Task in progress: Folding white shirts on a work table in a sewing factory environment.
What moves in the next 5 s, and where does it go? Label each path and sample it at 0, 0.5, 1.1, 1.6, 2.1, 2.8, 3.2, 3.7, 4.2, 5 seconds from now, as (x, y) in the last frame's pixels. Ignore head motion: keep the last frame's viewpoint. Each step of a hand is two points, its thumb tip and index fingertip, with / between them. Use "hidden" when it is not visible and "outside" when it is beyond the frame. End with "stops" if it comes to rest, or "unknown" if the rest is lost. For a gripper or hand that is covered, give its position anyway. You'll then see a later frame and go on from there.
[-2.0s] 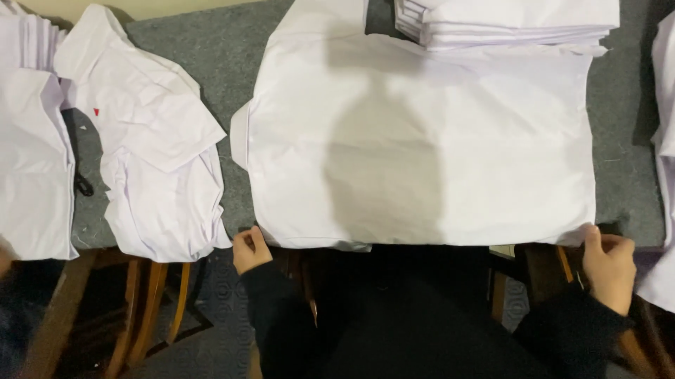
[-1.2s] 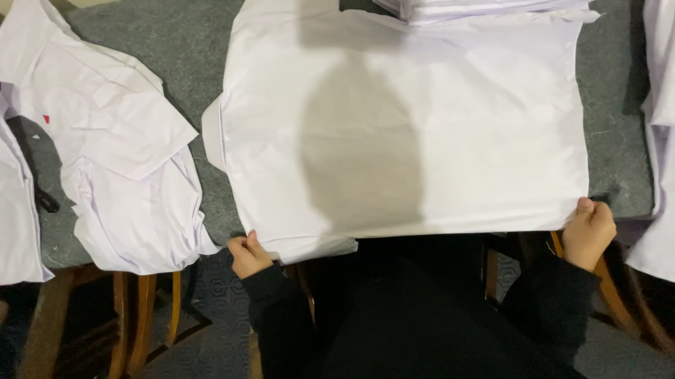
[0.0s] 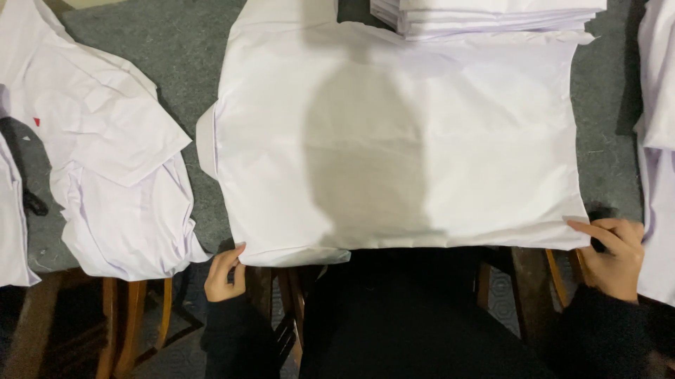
white short-sleeved shirt: (398, 142) (413, 143) (401, 124) (397, 124) (396, 114) stops
left hand: (241, 262)/(242, 248) (235, 271)/(243, 251) (223, 182)/(227, 179) (218, 197)/(221, 196) (234, 164)/(229, 177) (230, 183)/(226, 188) (233, 191)/(227, 195) (227, 190)/(225, 198) (234, 195)/(230, 206) (393, 189)/(388, 158)
right hand: (572, 233)/(573, 222) (609, 220)/(596, 222) (590, 147)/(592, 156) (594, 150)/(607, 159) (578, 130)/(587, 144) (580, 132)/(590, 146) (582, 136)/(588, 145) (582, 134)/(588, 144) (584, 128)/(592, 139) (394, 186)/(396, 152)

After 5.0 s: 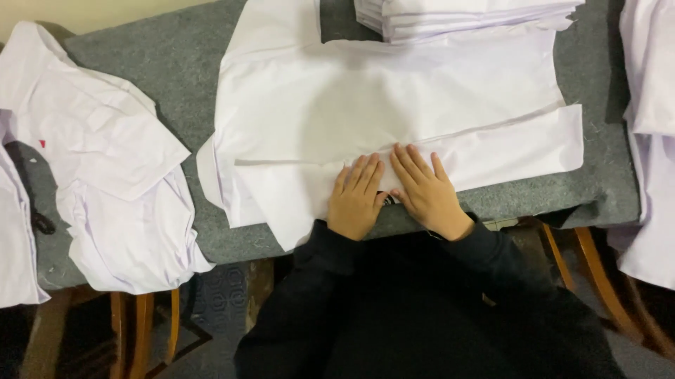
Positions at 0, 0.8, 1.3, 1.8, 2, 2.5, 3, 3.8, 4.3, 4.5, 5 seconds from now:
left hand: (389, 191)/(383, 162) (400, 209)/(385, 163) (384, 193)/(396, 181) (376, 209)/(393, 185) (390, 197)/(392, 173) (410, 189)/(408, 156) stops
right hand: (390, 189)/(390, 155) (480, 177)/(495, 137) (555, 172)/(527, 157) (572, 173)/(546, 159) (555, 176)/(546, 154) (407, 201)/(406, 163) (466, 180)/(470, 142) (515, 149)/(538, 115) (521, 140)/(561, 106) (543, 132)/(607, 105) (494, 160)/(509, 123)

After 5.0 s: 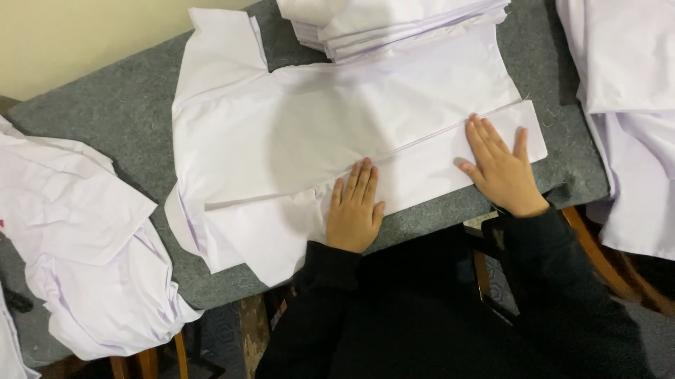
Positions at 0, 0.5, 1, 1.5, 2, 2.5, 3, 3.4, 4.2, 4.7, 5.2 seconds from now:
left hand: (385, 202)/(376, 168) (385, 201)/(378, 166) (385, 203)/(378, 168) (384, 206)/(379, 173) (239, 274)/(256, 258) (226, 204)/(222, 193) (237, 159)/(224, 153) (252, 133)/(234, 136) (238, 119)/(235, 123) (277, 142)/(271, 128) (282, 147)/(255, 117)
right hand: (460, 161)/(468, 122) (525, 123)/(573, 89) (480, 149)/(500, 108) (481, 144)/(506, 107) (345, 231)/(326, 239) (315, 162)/(307, 159) (310, 142)/(315, 118) (299, 131)/(307, 125) (303, 135)/(310, 126) (282, 170)/(270, 142) (284, 173)/(277, 138)

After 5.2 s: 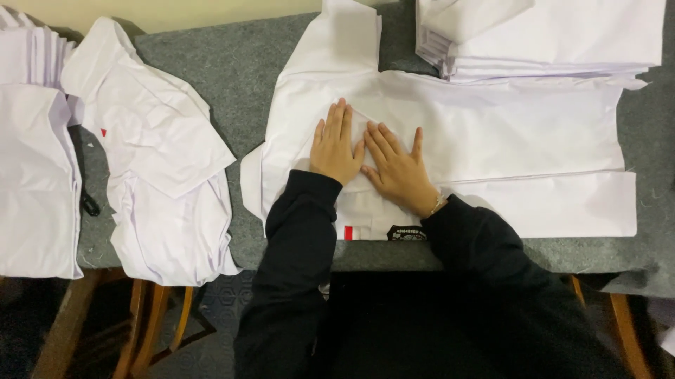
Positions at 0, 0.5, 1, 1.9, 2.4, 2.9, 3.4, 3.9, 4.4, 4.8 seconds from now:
white short-sleeved shirt: (439, 157) (439, 157) (438, 163) (424, 170) (426, 160) stops
left hand: (362, 143)/(349, 108) (366, 140)/(340, 99) (269, 207)/(269, 204) (274, 225)/(268, 227) (273, 223)/(266, 229) (273, 223)/(268, 230) (267, 219)/(267, 230) (259, 217)/(265, 230) (269, 213)/(269, 228) (263, 214)/(263, 228)
right hand: (361, 168)/(365, 133) (363, 170)/(370, 135) (363, 168)/(370, 135) (298, 172)/(293, 148) (300, 170)/(294, 146) (300, 170)/(295, 147) (301, 169)/(297, 148) (301, 167)/(295, 145) stops

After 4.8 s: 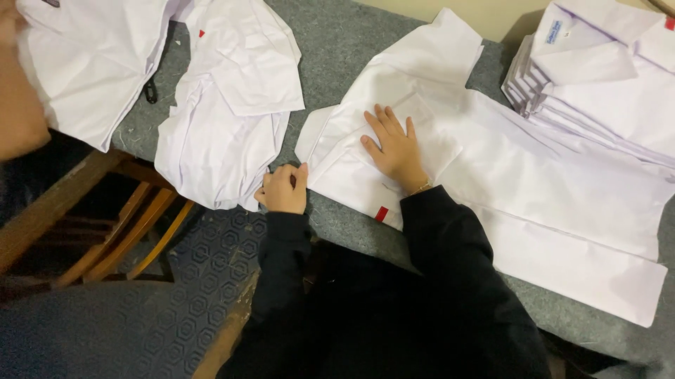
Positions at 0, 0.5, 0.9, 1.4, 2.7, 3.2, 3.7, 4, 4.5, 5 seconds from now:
white short-sleeved shirt: (472, 178) (475, 176) (475, 176) (486, 184) (488, 186) (489, 185) (485, 183) stops
left hand: (304, 166)/(296, 180) (382, 178)/(370, 146) (384, 182)/(371, 147) (390, 104)/(386, 101) (369, 137)/(379, 134) (371, 121)/(385, 129) (371, 141)/(362, 124) (357, 152)/(351, 130) (356, 159)/(348, 134) (351, 143)/(343, 129)
right hand: (364, 136)/(365, 115) (382, 131)/(398, 108) (399, 117)/(410, 98) (456, 150)/(470, 149) (446, 177)/(447, 172) (437, 169)/(441, 160) (415, 208)/(411, 209) (414, 214)/(399, 207) (409, 220)/(393, 211) (418, 210)/(410, 193)

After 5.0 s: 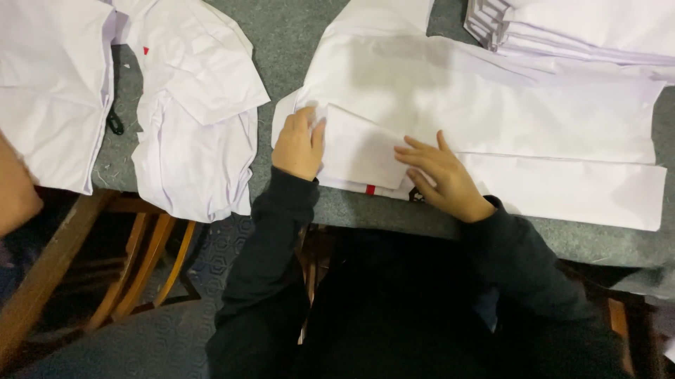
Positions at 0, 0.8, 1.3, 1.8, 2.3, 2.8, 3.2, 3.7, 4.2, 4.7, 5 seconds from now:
left hand: (325, 123)/(314, 111) (371, 148)/(356, 114) (372, 148)/(348, 106) (428, 187)/(430, 171) (426, 194)/(431, 164) (425, 180)/(427, 161) (425, 178)/(423, 154) (455, 196)/(447, 161) (444, 184)/(440, 166) (454, 183)/(451, 161) (468, 191)/(465, 153)
right hand: (406, 174)/(394, 158) (369, 171)/(380, 135) (372, 171)/(387, 136) (444, 191)/(440, 166) (438, 210)/(441, 167) (457, 186)/(452, 171) (464, 185)/(452, 160) (464, 184)/(452, 157) (464, 185)/(452, 158) (462, 185)/(452, 159) (486, 186)/(487, 153)

